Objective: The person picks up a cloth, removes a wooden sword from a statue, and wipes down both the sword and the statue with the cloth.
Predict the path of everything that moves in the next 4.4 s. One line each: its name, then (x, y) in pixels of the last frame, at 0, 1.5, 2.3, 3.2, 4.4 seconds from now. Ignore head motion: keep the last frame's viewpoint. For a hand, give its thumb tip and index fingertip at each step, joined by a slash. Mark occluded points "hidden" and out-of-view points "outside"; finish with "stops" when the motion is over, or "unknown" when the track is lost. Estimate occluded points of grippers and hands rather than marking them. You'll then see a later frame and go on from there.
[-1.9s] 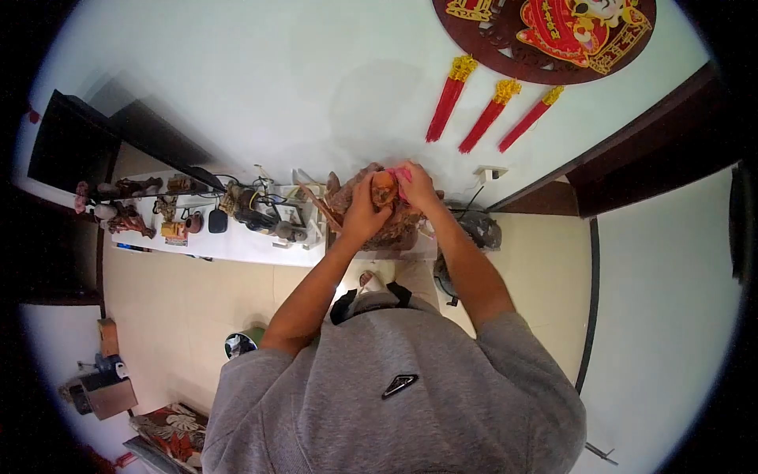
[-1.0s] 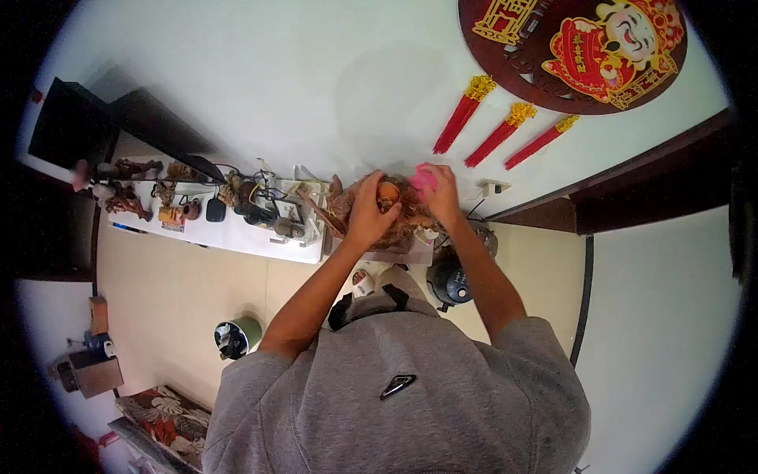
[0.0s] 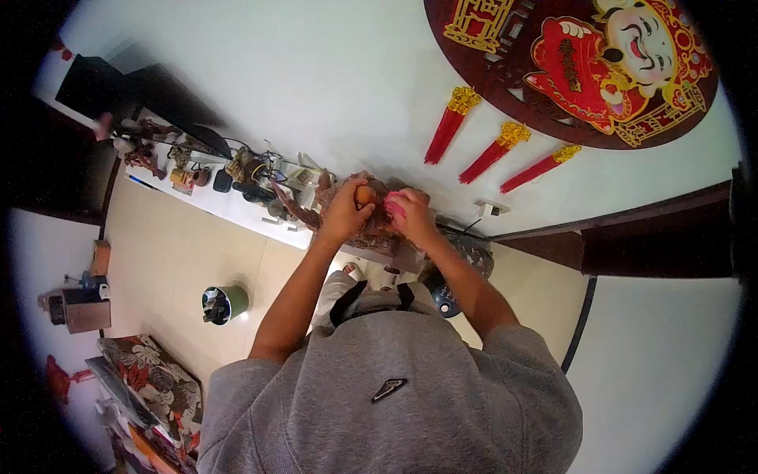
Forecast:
pink cloth: (394, 206) (358, 190) (351, 186) (383, 185) (383, 177)
left hand: (371, 207)/(364, 183) (362, 222)/(349, 192) (363, 228)/(348, 194) (370, 210)/(349, 191) (372, 211)/(351, 191)
right hand: (396, 214)/(390, 200) (359, 195)/(358, 178) (347, 180)/(348, 175) (379, 187)/(375, 178) (385, 178)/(383, 167)

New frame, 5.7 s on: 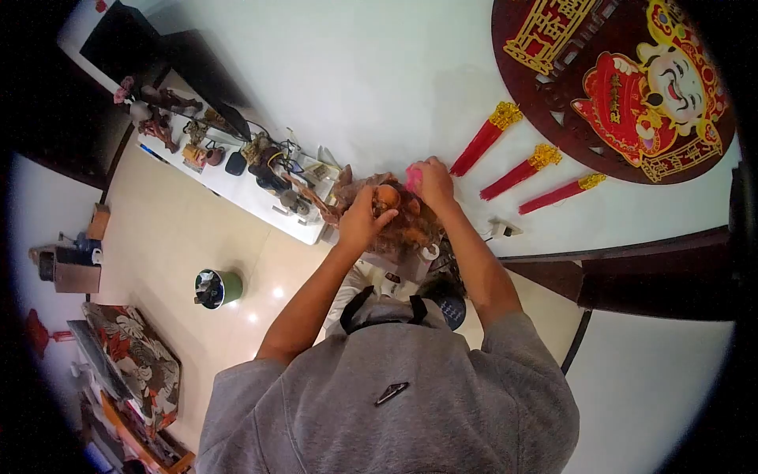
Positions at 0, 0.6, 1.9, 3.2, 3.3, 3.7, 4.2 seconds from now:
pink cloth: (413, 178) (399, 184) (414, 214) (413, 215) (413, 215) (424, 211) (409, 211)
right hand: (412, 181)/(411, 170) (398, 190)/(395, 183) (413, 217)/(412, 207) (411, 213)/(409, 206) (414, 214)/(414, 207) (423, 206)/(430, 198) (404, 230)/(414, 206)

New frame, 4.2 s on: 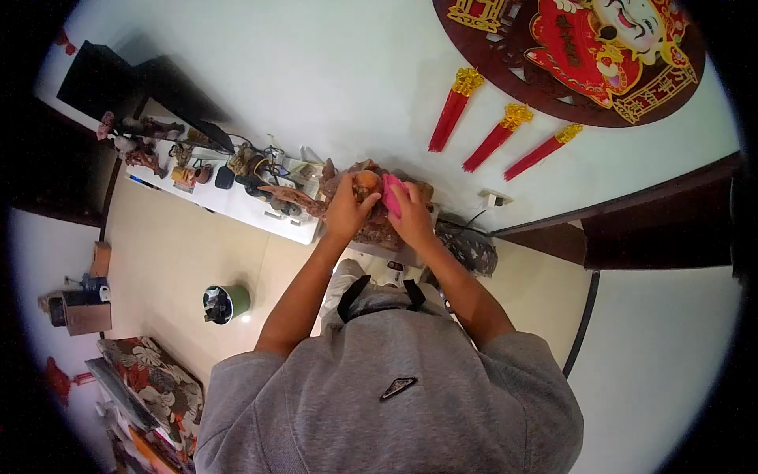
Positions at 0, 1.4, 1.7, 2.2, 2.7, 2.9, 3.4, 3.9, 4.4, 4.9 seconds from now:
pink cloth: (392, 193) (385, 211) (407, 224) (386, 211) (382, 213) (384, 230) (382, 223) (379, 219) (401, 211) (404, 207)
carved wooden statue: (365, 205) (348, 208) (352, 207) (351, 205) (350, 206) (350, 207) (352, 207) (353, 207) (358, 210) (361, 206)
left hand: (378, 195)/(359, 177) (361, 202)/(363, 167) stops
right hand: (390, 212)/(396, 188) (382, 225)/(390, 206) (401, 234)/(411, 219) (384, 225)/(391, 206) (379, 223)/(388, 206) (384, 238)/(392, 220) (381, 232)/(390, 212) (378, 227)/(385, 208) (403, 217)/(421, 207) (399, 217)/(409, 202)

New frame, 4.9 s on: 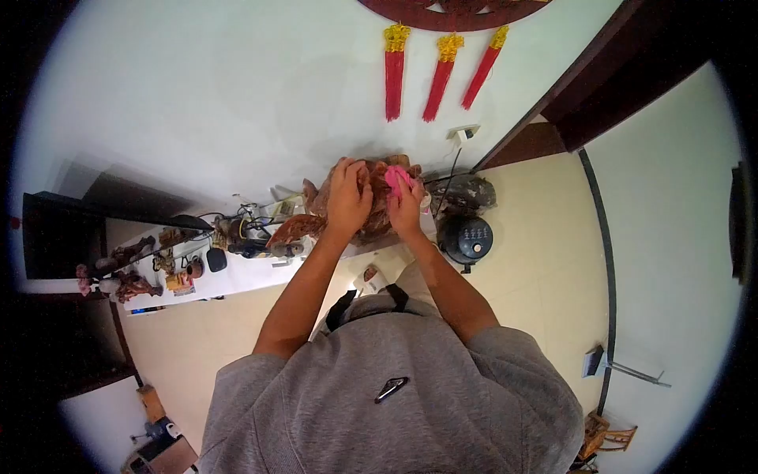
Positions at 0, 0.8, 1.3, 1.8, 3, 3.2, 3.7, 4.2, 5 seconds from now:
pink cloth: (397, 180) (402, 184) (397, 193) (420, 178) (422, 194) (443, 173) (403, 170) (408, 157) (406, 181)
left hand: (365, 186)/(360, 164) (365, 184)/(361, 162) (366, 185)/(362, 163) (365, 181)/(361, 162) (365, 184)/(361, 161) (365, 187)/(361, 163) (365, 187)/(360, 165) (373, 188)/(373, 174) (371, 183)/(371, 177)
right hand: (398, 191)/(399, 173) (402, 202)/(404, 182) (397, 198)/(401, 183) (416, 186)/(422, 172) (425, 190)/(420, 183) (440, 177)/(437, 167) (406, 183)/(402, 168) (413, 170)/(408, 159) (397, 195)/(401, 181)

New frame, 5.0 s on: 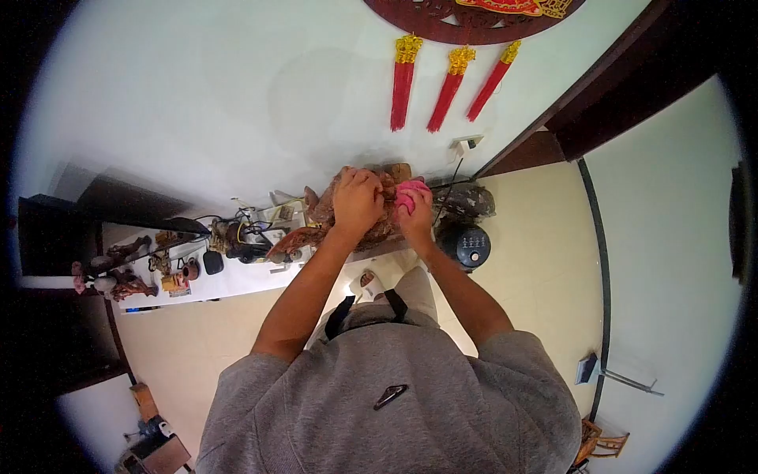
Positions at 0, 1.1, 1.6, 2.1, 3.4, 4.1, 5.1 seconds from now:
pink cloth: (410, 193) (411, 192) (398, 182) (396, 191) (296, 174) (327, 176) (351, 171)
carved wooden statue: (362, 207) (363, 212) (362, 212) (361, 215) (350, 204) stops
left hand: (375, 195)/(375, 190) (374, 191)/(378, 183) (373, 190)/(377, 184) (375, 193)/(379, 175) (294, 184)/(302, 162) (320, 181)/(324, 160) (342, 179)/(345, 160)
right hand: (400, 206)/(405, 192) (404, 211)/(410, 194) (397, 202)/(397, 186) (399, 194)/(399, 183) (351, 173)/(350, 165) (364, 174)/(366, 166) (361, 172)/(362, 167)

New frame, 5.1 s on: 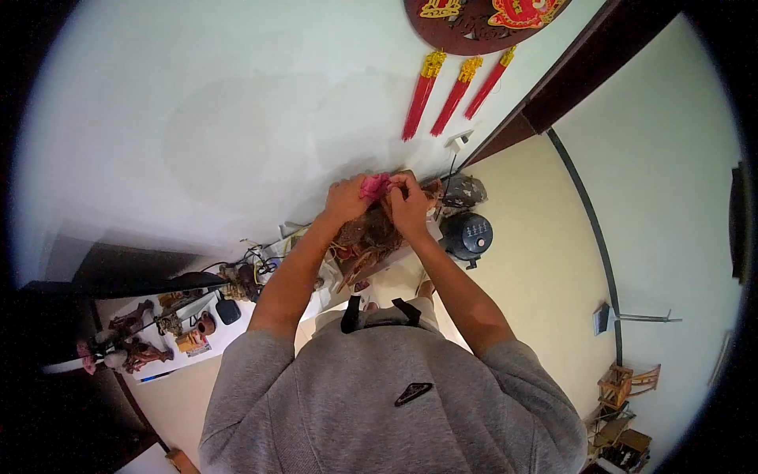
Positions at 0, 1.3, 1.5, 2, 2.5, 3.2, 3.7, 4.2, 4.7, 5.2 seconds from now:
pink cloth: (374, 187) (362, 211) (363, 209) (346, 205) (347, 239) (372, 216) (354, 207) (408, 176) (406, 186) (407, 186)
left hand: (368, 197)/(365, 177) (358, 228)/(357, 201) (357, 219)/(357, 194) (346, 218)/(341, 197) (343, 252)/(347, 229) (367, 232)/(373, 199) (354, 216)/(357, 192) (369, 182)/(370, 160) (395, 220)/(392, 186) (397, 222)/(389, 185)
right hand: (394, 186)/(393, 182) (397, 188)/(394, 183) (396, 186)/(394, 181) (397, 187)/(393, 180) (394, 186)/(392, 180) (398, 185)/(395, 179) (392, 188)/(391, 178) (407, 188)/(413, 163) (410, 200)/(405, 185) (410, 193)/(407, 188)

